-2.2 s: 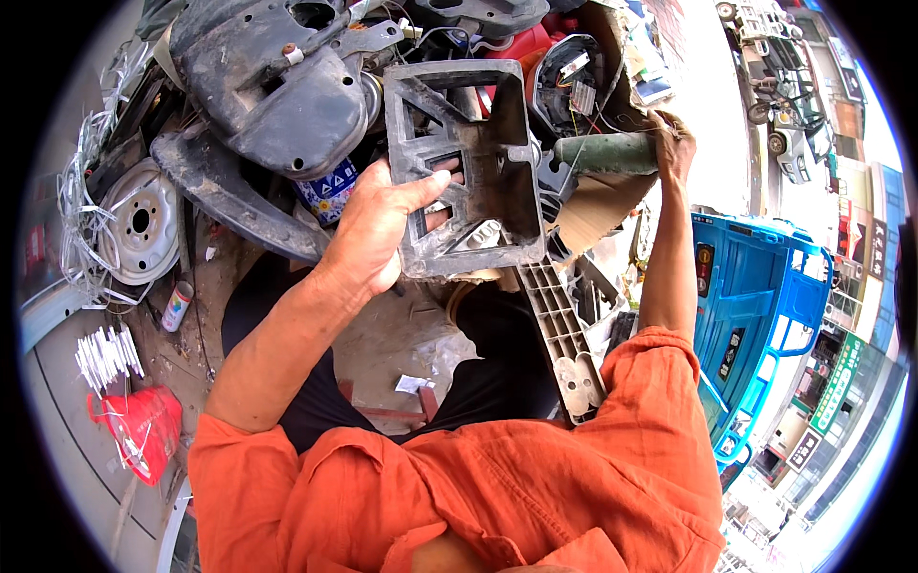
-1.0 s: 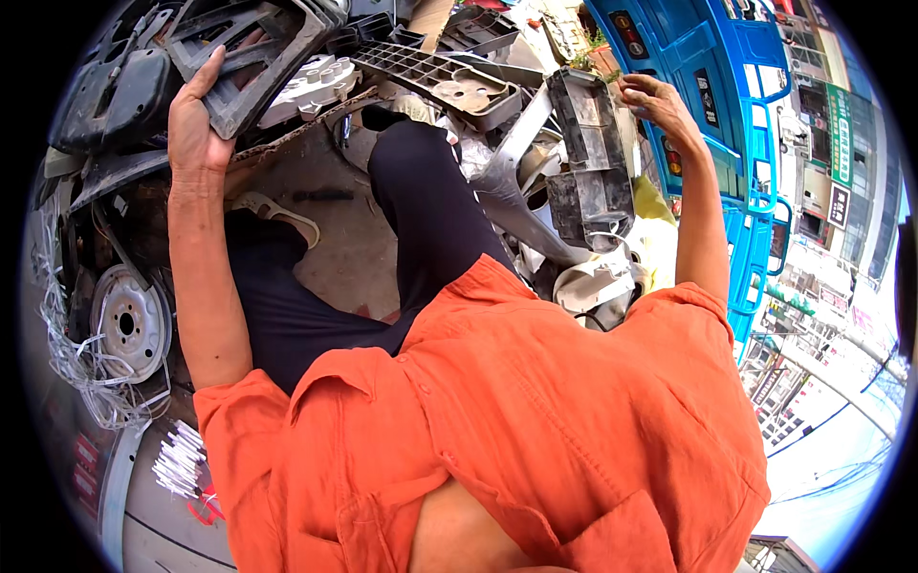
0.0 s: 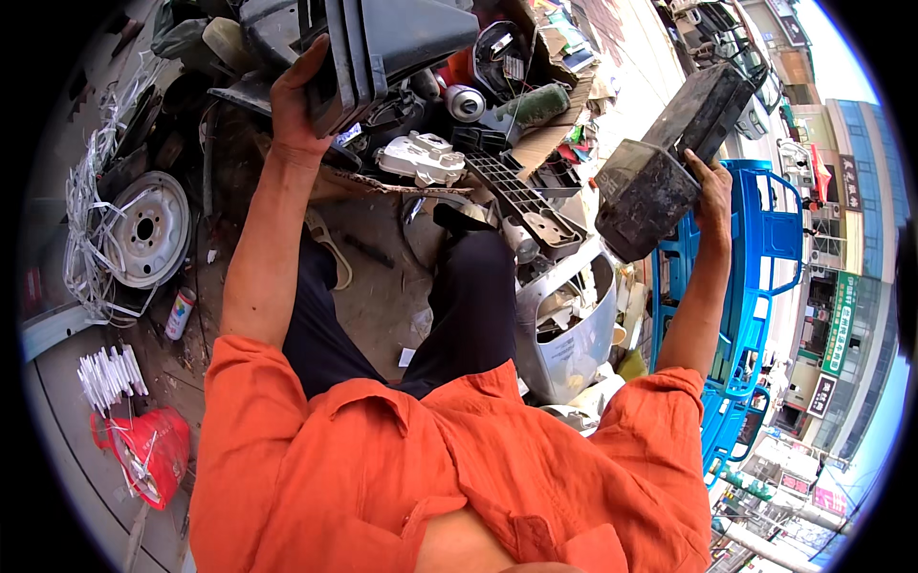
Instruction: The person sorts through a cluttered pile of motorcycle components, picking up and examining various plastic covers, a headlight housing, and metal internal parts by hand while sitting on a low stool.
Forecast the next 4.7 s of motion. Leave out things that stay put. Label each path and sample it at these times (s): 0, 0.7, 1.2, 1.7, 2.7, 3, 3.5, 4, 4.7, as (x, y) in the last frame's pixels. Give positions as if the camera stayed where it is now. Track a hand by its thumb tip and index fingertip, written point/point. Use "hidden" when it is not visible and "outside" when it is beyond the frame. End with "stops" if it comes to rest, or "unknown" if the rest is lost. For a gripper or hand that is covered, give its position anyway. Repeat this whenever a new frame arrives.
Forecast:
black ribbed plastic housing: (384, 50) (335, 72) (352, 68) (311, 48) (310, 28) (303, 22) (303, 13) (309, 13) (286, 17)
large black plastic tray: (671, 160) (521, 74) (504, 53) (504, 53) (505, 45) (504, 51) (488, 75) stops
left hand: (311, 47)/(347, 36) (272, 45)/(308, 27) (294, 33)/(322, 19) (252, 51)/(277, 29) (261, 44)/(288, 25) (262, 40)/(290, 20) (254, 48)/(277, 22) (252, 54)/(276, 27) (237, 60)/(261, 30)
right hand: (687, 152)/(682, 150) (514, 11)/(516, 14) (471, 119)/(461, 113) (466, 125)/(465, 122) (473, 103)/(477, 89) (487, 119)/(484, 103) outside outside (424, 5)/(450, 14)

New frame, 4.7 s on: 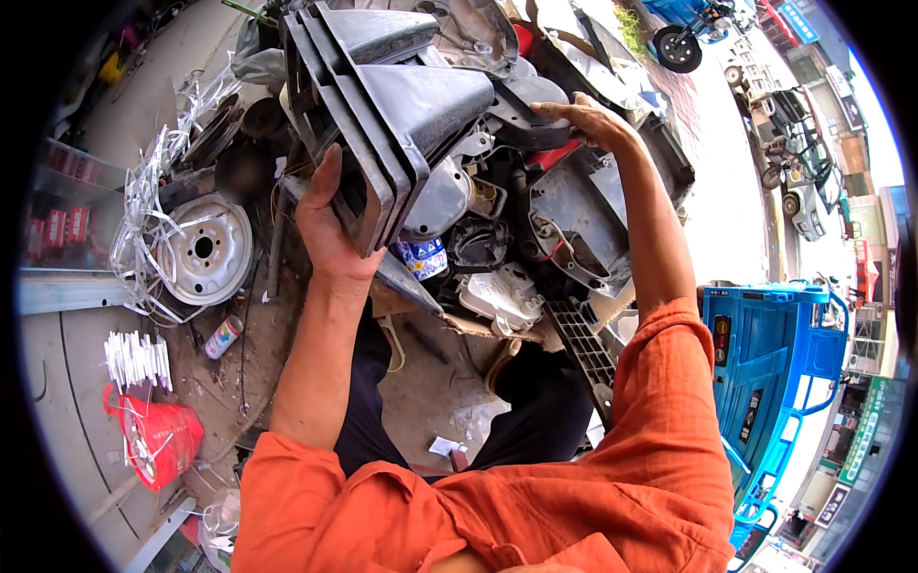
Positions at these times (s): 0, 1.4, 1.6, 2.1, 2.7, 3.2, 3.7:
black ribbed plastic housing: (384, 117) (404, 132) (419, 130) (401, 121) (399, 120) (386, 110) (379, 102)
small gray rounded plastic cover: (528, 110) (666, 168) (665, 181) (655, 189) stops
black saddle seat with metal handle: (476, 37) (476, 37) (476, 37) (504, 55) (686, 110) (781, 269) (772, 334)
left hand: (321, 159)/(353, 129) (337, 155)/(364, 122) (338, 156)/(367, 126) (336, 157)/(357, 126) (338, 149)/(364, 120) (337, 144)/(367, 118) (336, 138)/(366, 112)
right hand: (537, 111)/(560, 121) (694, 182)/(675, 186) (669, 177)/(675, 181) (502, 117)/(502, 104) (697, 109)/(688, 94) (772, 267)/(779, 231) (750, 303)/(748, 291)

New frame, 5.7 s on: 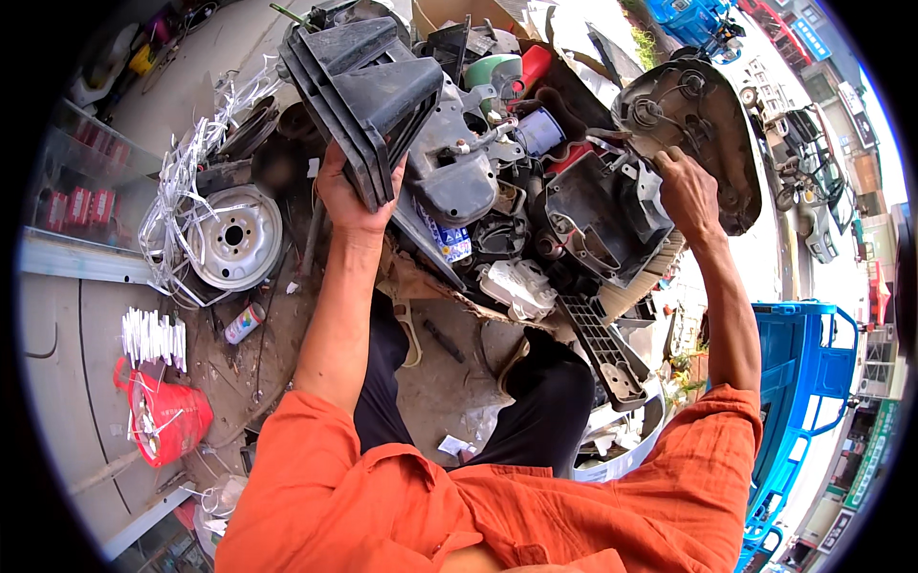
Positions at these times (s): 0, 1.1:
black saddle seat with metal handle: (691, 136) (606, 52)
right hand: (671, 171)/(662, 163) (616, 81)/(620, 67)

